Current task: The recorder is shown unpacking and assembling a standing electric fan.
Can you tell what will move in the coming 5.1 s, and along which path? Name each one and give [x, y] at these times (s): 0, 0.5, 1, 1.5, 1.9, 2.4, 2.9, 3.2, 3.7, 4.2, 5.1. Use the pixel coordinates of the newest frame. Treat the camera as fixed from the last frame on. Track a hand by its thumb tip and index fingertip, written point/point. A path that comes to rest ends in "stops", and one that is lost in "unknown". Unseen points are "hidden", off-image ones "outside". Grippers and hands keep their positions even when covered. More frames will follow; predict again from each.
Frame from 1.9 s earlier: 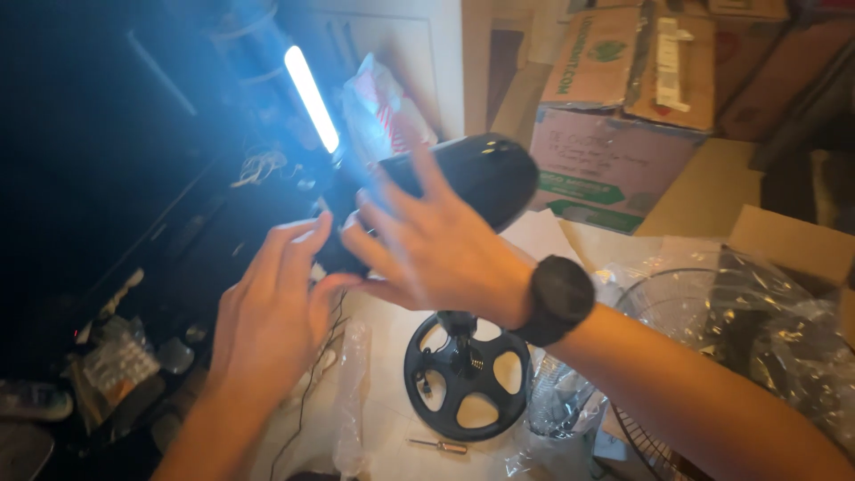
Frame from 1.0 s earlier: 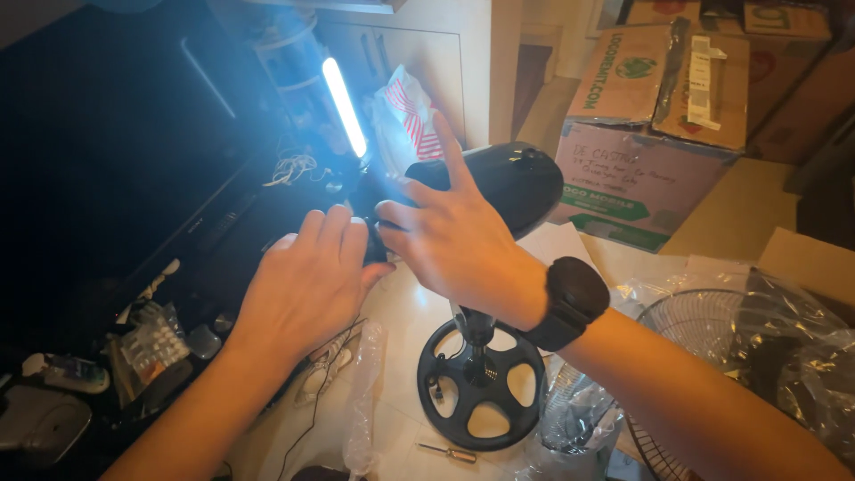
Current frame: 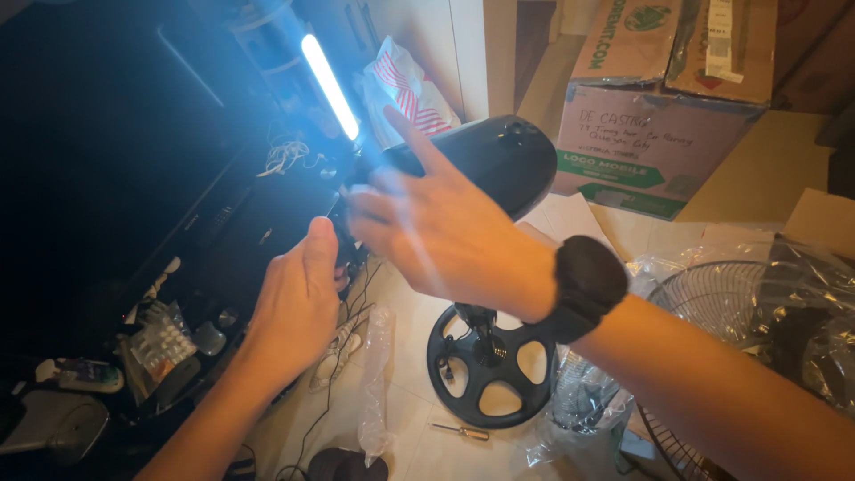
black fan motor head on its stand: [474, 168] [478, 164] [477, 167] [470, 168] [465, 177] [466, 172] [468, 173] [463, 172] [458, 168] [460, 166] [431, 178]
black fan blade locking knob: [339, 243] [324, 257] [308, 256] [321, 244] [314, 250] [316, 244] [320, 246] [320, 243] [324, 256] [320, 246] hidden
left hand: [322, 223]/[344, 255] [307, 227]/[324, 282] [319, 275]/[326, 249] [332, 245]/[320, 220] [331, 275]/[314, 217] [321, 248]/[302, 253] [302, 221]/[311, 270] [302, 217]/[314, 278] [305, 223]/[307, 247] [295, 204]/[313, 268] [557, 326]/[545, 346]
right hand: [380, 245]/[374, 238] [392, 260]/[355, 219] [390, 266]/[374, 209] [373, 261]/[357, 229] [367, 228]/[370, 238] [363, 236]/[375, 243] [364, 234]/[378, 248] [365, 232]/[376, 246] [359, 241]/[369, 251] [364, 236]/[372, 248] [578, 355]/[576, 315]

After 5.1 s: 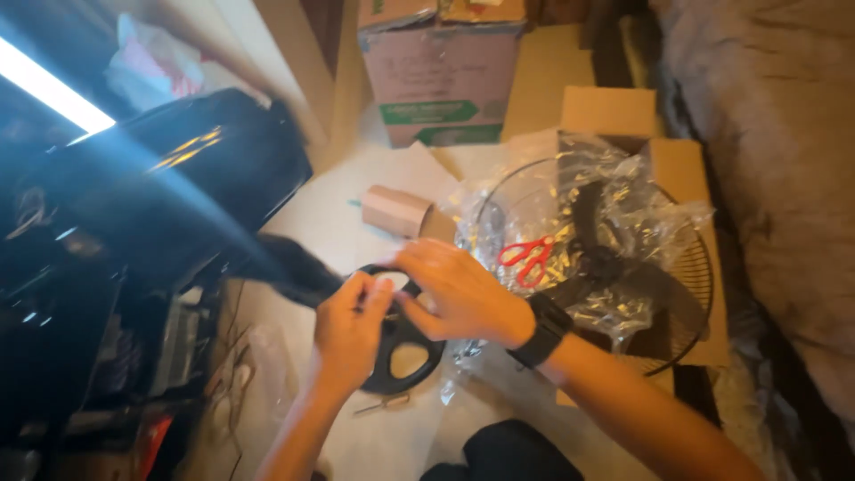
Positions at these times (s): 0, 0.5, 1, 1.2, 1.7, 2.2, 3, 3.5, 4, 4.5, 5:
black fan motor head on its stand: [180, 174] [180, 174] [180, 174] [180, 174] [180, 174] [180, 174] [180, 174] [180, 174] [263, 112] [246, 118] [249, 118]
long translucent white plastic sleeve: [271, 381] [271, 381] [271, 381] [271, 381] [271, 381] [271, 381] [259, 390] outside [73, 202] [52, 206] [62, 196]
crinkled clear plastic wrapping: [621, 234] [644, 214] [663, 198] [659, 190] [475, 216] stops
left hand: [380, 278]/[379, 301] [488, 259]/[488, 258] [523, 255]/[521, 255] [521, 266]/[517, 264] [471, 275]/[472, 275] [326, 367]/[317, 364] [279, 420]/[277, 420] outside [46, 257]/[4, 233] [10, 240]/outside [78, 260]/outside
right hand: [400, 300]/[383, 264] [623, 257]/[662, 228] [703, 185]/[703, 182] [694, 174]/[696, 175] [533, 258]/[530, 232] [345, 373]/[327, 360] [317, 395]/[299, 391] outside [81, 246]/[61, 237] [38, 247]/[19, 251] [24, 239]/outside

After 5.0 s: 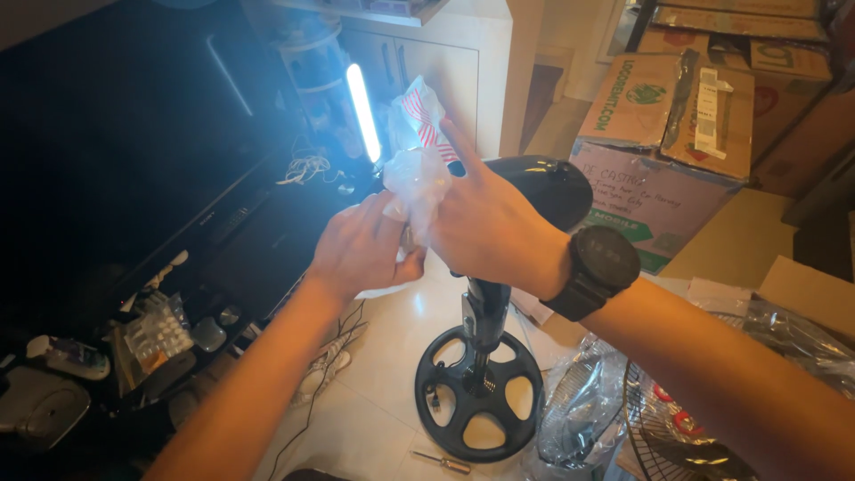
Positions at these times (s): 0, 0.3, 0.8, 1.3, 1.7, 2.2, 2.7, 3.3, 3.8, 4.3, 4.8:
black fan motor head on its stand: [532, 194] [526, 195] [547, 191] [542, 188] [541, 185] [468, 217] [462, 220] [480, 206] [466, 225] [468, 221] [456, 222]
black fan blade locking knob: [409, 238] [413, 235] [419, 230] [414, 228] [415, 231] [418, 226] stops
long translucent white plastic sleeve: [415, 200] [418, 201] [427, 204] [426, 208] [427, 218] [405, 294] [404, 298] [404, 289] [399, 297] [425, 309] [419, 303]
left hand: [418, 245]/[408, 197] [413, 250]/[398, 225] [428, 246]/[409, 208] [427, 244]/[406, 215] [427, 245]/[408, 196] [454, 248]/[414, 203] [460, 237]/[417, 218] [458, 226]/[417, 219] [457, 242]/[431, 185] [452, 230]/[437, 211] [447, 238]/[429, 195]
right hand: [435, 225]/[426, 205] [436, 228]/[420, 205] [449, 243]/[435, 213] [443, 244]/[427, 223] [449, 235]/[432, 197] [462, 249]/[442, 205] [456, 252]/[443, 202] [481, 228]/[446, 184] [467, 253]/[436, 193] [463, 265]/[451, 166] [461, 262]/[447, 173]

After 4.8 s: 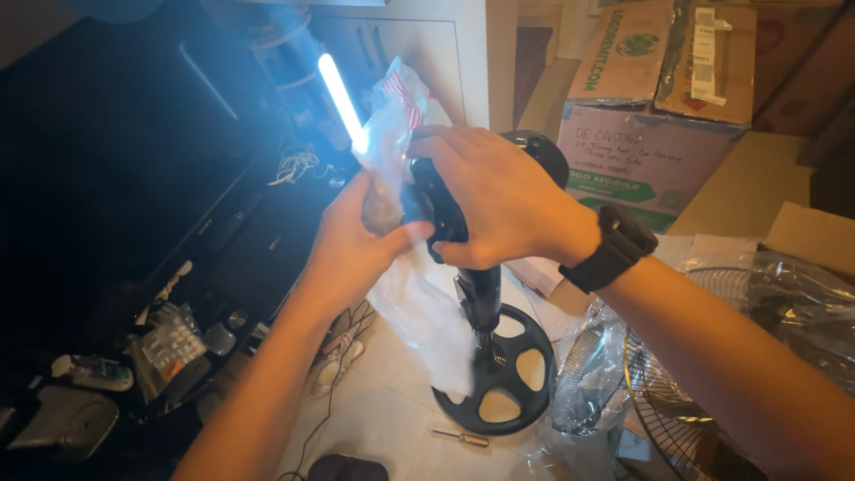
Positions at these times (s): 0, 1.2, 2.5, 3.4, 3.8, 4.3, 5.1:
black fan blade locking knob: [390, 210] [374, 208] hidden hidden [372, 219] stops
long translucent white plastic sleeve: [414, 287] [405, 290] [412, 266] [408, 283] [388, 285] [382, 289] [380, 277]
left hand: [424, 224]/[404, 180] [413, 214]/[402, 200] [364, 196]/[358, 164] [367, 205]/[362, 194] [379, 214]/[361, 217] [382, 219]/[360, 225] [389, 239]/[356, 222]
right hand: [440, 248]/[415, 155] [436, 247]/[411, 179] [428, 248]/[416, 191] [425, 246]/[404, 172] [439, 239]/[426, 184] [436, 238]/[415, 171] [443, 243]/[434, 212]

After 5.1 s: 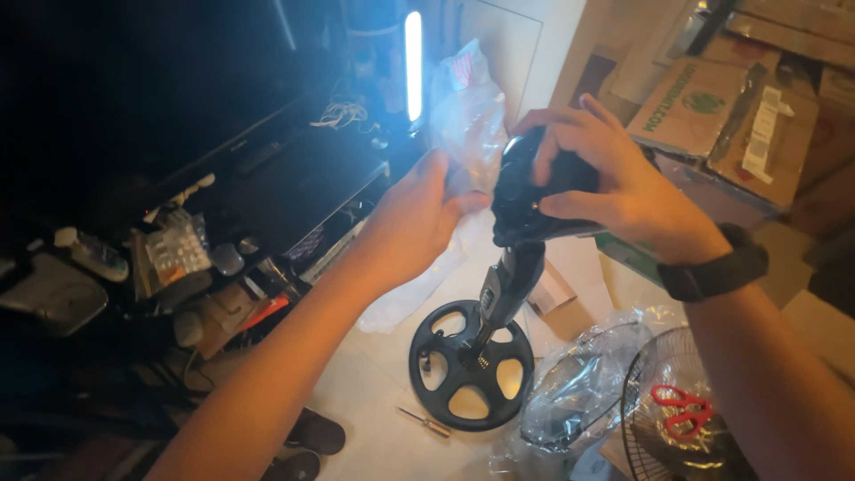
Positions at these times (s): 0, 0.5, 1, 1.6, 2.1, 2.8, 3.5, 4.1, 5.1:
black fan motor head on its stand: [558, 180] [552, 182] [560, 182] [556, 190] [548, 195] [552, 186] [556, 185] [559, 196] [559, 175]
black fan blade locking knob: [465, 182] [469, 185] [467, 183] [488, 200] [470, 199] [476, 195] [471, 194] [476, 198] [481, 195]
long translucent white plastic sleeve: [458, 234] [463, 233] [471, 185] [470, 263] [465, 298] [461, 236] [461, 249] [468, 229] [429, 211]
left hand: [481, 197]/[448, 174] [486, 206]/[459, 167] [488, 203]/[456, 178] [480, 178]/[460, 194] [435, 179]/[422, 224] [469, 192]/[445, 192] [468, 190]/[451, 196] [477, 205]/[452, 196] [391, 178]/[409, 148]
right hand: [546, 212]/[548, 179] [532, 209]/[544, 173] [534, 211]/[542, 162] [522, 201]/[532, 166] [514, 217]/[545, 169] [512, 190]/[540, 166] [514, 188]/[548, 169] [525, 205]/[526, 184] [545, 205]/[551, 128]

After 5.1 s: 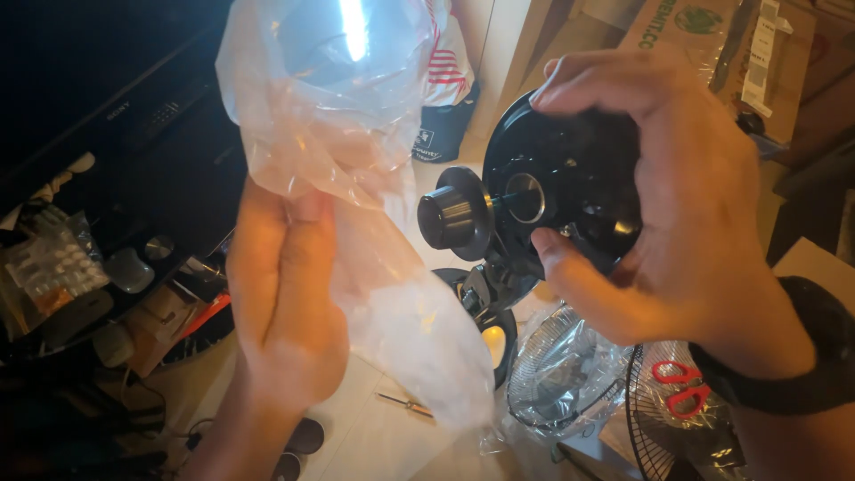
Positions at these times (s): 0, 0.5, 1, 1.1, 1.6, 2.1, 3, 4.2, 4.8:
black fan motor head on its stand: [574, 180] [584, 153] [705, 142] [719, 138] [714, 154] [705, 160] [698, 163] [644, 208] [692, 245]
black fan blade locking knob: [452, 215] [407, 238] [456, 205] [458, 196] [467, 202] hidden hidden hidden hidden
long translucent white plastic sleeve: [374, 240] [460, 185] [468, 180] [461, 184] [476, 168] [482, 270] [500, 294] [542, 301] [564, 343]
left hand: [303, 199]/[330, 140] [427, 252]/[414, 194] [500, 227]/[436, 176] [484, 215]/[434, 179] [486, 239]/[436, 174] [467, 183]/[432, 155] [466, 171]/[449, 163] [513, 243]/[476, 206] [550, 297]/[518, 220]
right hand: [551, 224]/[565, 103] [521, 219]/[506, 168] [523, 211]/[515, 174] [525, 219]/[518, 181] [534, 215]/[552, 232] [535, 209]/[534, 199] [521, 209]/[524, 187] [584, 283]/[576, 202] [645, 326]/[675, 246]

